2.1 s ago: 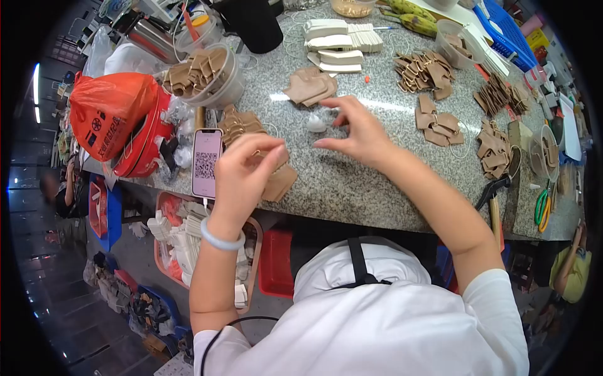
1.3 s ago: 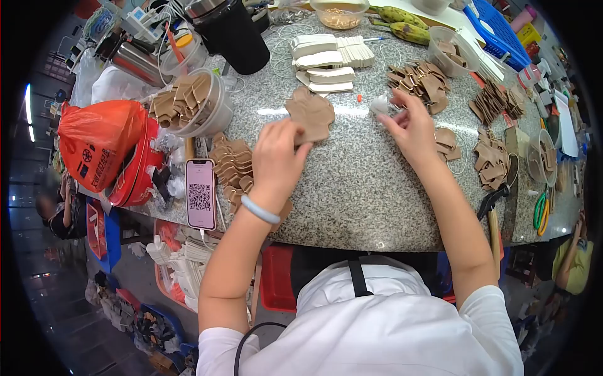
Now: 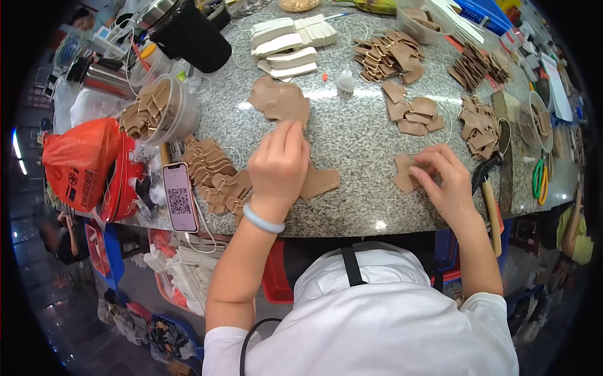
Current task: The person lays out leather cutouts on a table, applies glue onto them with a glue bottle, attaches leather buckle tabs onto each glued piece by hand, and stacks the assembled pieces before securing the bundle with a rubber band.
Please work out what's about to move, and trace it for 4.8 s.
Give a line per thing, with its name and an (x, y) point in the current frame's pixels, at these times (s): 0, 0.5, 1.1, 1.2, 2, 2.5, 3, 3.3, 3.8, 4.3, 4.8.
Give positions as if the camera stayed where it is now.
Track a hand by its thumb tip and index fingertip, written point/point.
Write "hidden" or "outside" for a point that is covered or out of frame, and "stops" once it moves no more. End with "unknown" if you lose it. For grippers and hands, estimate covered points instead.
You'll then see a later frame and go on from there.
small white glue bottle: (345, 82) (345, 82) (345, 82) (345, 82) (345, 82) (345, 82) (345, 82) (345, 82) (355, 75) (437, 174) (433, 175)
tan leather cutout: (318, 181) (318, 181) (321, 194) (323, 198) (328, 206) (333, 198) (334, 202) (334, 202) (332, 199) (318, 205) (318, 205)
tan leather cutout: (409, 174) hidden hidden hidden (410, 195) (411, 200) (389, 212) (389, 212) (389, 212) (391, 211) (388, 205)
tan leather cutout: (294, 111) (367, 153) (376, 168) stops
tan leather cutout: hidden hidden (303, 135) (313, 145) (309, 163) stops
tan leather cutout: hidden (301, 100) (298, 114) (304, 122) (326, 123) (334, 124) (332, 127) (335, 124) stops
left hand: (296, 136)/(296, 126) (321, 135)/(315, 120) (330, 212)/(331, 196) (332, 218)/(333, 201) (314, 184)/(312, 169) (331, 220)/(339, 208) (319, 192)/(321, 180) (316, 190)/(314, 181) (332, 222)/(331, 210) (369, 232)/(378, 220) (324, 188)/(319, 173)
right hand: (413, 171)/(419, 161) (385, 170)/(385, 157) (303, 131)/(295, 99) (307, 133)/(304, 106) (338, 133)/(337, 121) (413, 205)/(423, 196) (354, 129)/(351, 120) (348, 139)/(353, 126) (347, 85)/(356, 71) (431, 188)/(432, 170) (428, 189)/(426, 169)

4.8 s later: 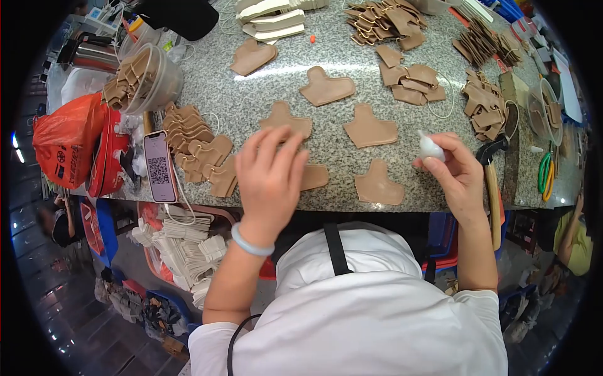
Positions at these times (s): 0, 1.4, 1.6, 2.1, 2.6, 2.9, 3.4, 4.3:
small white glue bottle: (431, 148) (403, 180) (393, 186) (388, 185) (400, 186) (402, 153) (368, 123) (330, 79)
left hand: (304, 155)/(298, 138) (368, 211)/(371, 200) (368, 210)/(368, 195) (366, 212)/(367, 196) (367, 209)/(371, 197) (362, 189)/(363, 168) (357, 153)/(354, 137) (308, 115)/(313, 99)
right hand: (424, 163)/(423, 141) (407, 189)/(410, 169) (401, 193)/(403, 177) (399, 195)/(396, 179) (413, 195)/(409, 183) (412, 163)/(415, 148) (382, 130)/(377, 119) (344, 86)/(341, 72)

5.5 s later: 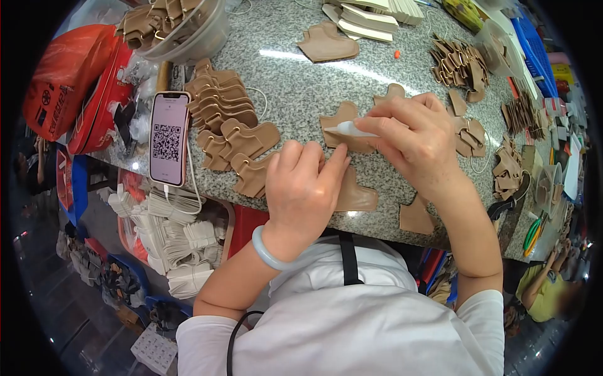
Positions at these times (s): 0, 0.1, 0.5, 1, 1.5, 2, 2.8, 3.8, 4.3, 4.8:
small white glue bottle: (352, 130) (351, 130) (381, 149) (349, 200) (378, 179) (300, 99) stops
leather tab with gold buckle: hidden hidden hidden hidden hidden hidden (485, 133) (419, 194) (344, 191) (343, 190)
left hand: (341, 165)/(343, 149) (341, 165)/(343, 149) (337, 187)/(344, 170) (333, 227)/(334, 211) (346, 215)/(342, 194) (312, 107)/(302, 91) (354, 223)/(363, 217) (331, 224)/(339, 214) stops
right hand: (365, 142)/(368, 126) (365, 140)/(367, 127) (397, 161)/(395, 147) (371, 209)/(364, 198) (380, 195)/(385, 167) (458, 134)/(458, 124) (487, 128)/(490, 127) (426, 209)/(430, 202) (357, 199)/(361, 198) (356, 195)/(361, 195)

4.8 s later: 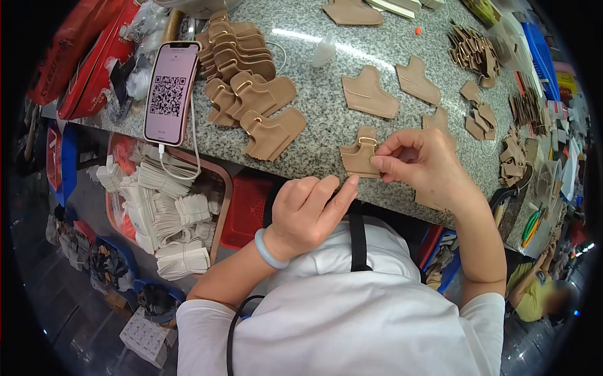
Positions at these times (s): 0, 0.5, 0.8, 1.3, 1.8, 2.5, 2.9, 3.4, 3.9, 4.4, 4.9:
leather tab with gold buckle: hidden hidden hidden hidden hidden (476, 95) (459, 105) (434, 131) stops
left hand: (342, 193)/(356, 180) (341, 190)/(350, 179) (341, 190)/(352, 175) (347, 188)/(358, 168) (358, 180)/(363, 165) (358, 137)/(361, 117) (374, 139)/(386, 118) (418, 164)/(433, 145) (412, 167)/(426, 146) (412, 167)/(430, 143) (424, 158)/(437, 134)
right hand: (376, 161)/(380, 162) (375, 161)/(381, 161) (376, 162)/(382, 162) (380, 163)/(383, 156) (459, 151)/(459, 137) (477, 106)/(481, 101) (470, 116)/(470, 107) (449, 139)/(449, 135) (445, 136)/(445, 136) (445, 137)/(445, 137) (449, 151)/(449, 135)

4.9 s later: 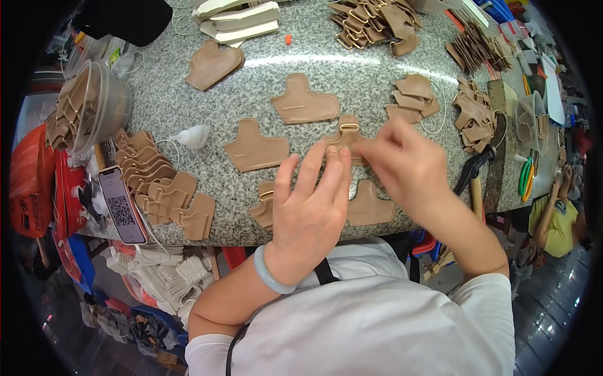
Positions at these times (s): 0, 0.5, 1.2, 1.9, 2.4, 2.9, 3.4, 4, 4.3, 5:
leather tab with gold buckle: hidden (412, 86) (375, 212) (368, 208) stops
leather tab with gold buckle: hidden hidden hidden hidden hidden hidden (407, 95) (397, 102) (310, 101) (298, 100)
left hand: (341, 182)/(345, 152) (337, 181)/(344, 156) (342, 243)/(350, 231) (341, 243)/(352, 234) (344, 244)/(353, 229) (353, 238)/(358, 221) (350, 240)/(355, 222) (300, 161)/(297, 137) (297, 154)/(293, 130) (297, 156)/(291, 131)
right hand: (370, 160)/(361, 145) (424, 90)/(431, 79) (386, 217)/(388, 213) unknown

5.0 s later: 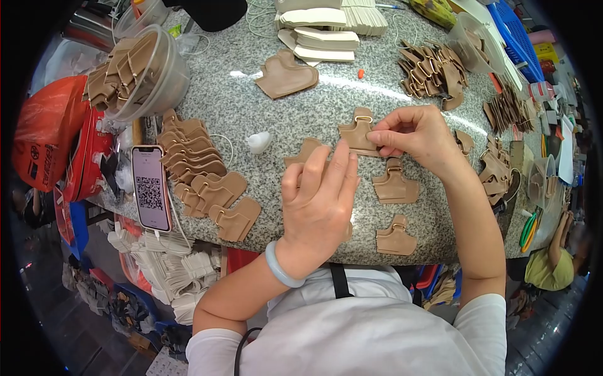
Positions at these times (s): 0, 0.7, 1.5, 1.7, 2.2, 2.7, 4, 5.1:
leather tab with gold buckle: hidden hidden (466, 142) (460, 137) (448, 127) (444, 134) (311, 165) (308, 163)
left hand: (350, 183)/(352, 161) (351, 178)/(351, 158) (357, 177)/(359, 149) (358, 178)/(360, 152) (375, 211)/(388, 190) (370, 252)/(381, 241) (295, 208)/(294, 192) (298, 206)/(295, 185)
right hand: (370, 136)/(374, 134) (369, 136)/(374, 135) (472, 138)/(477, 155) (457, 134)/(470, 151) (467, 127)/(473, 127) (445, 136)/(453, 131) (318, 170)/(325, 165) (320, 169)/(329, 164)

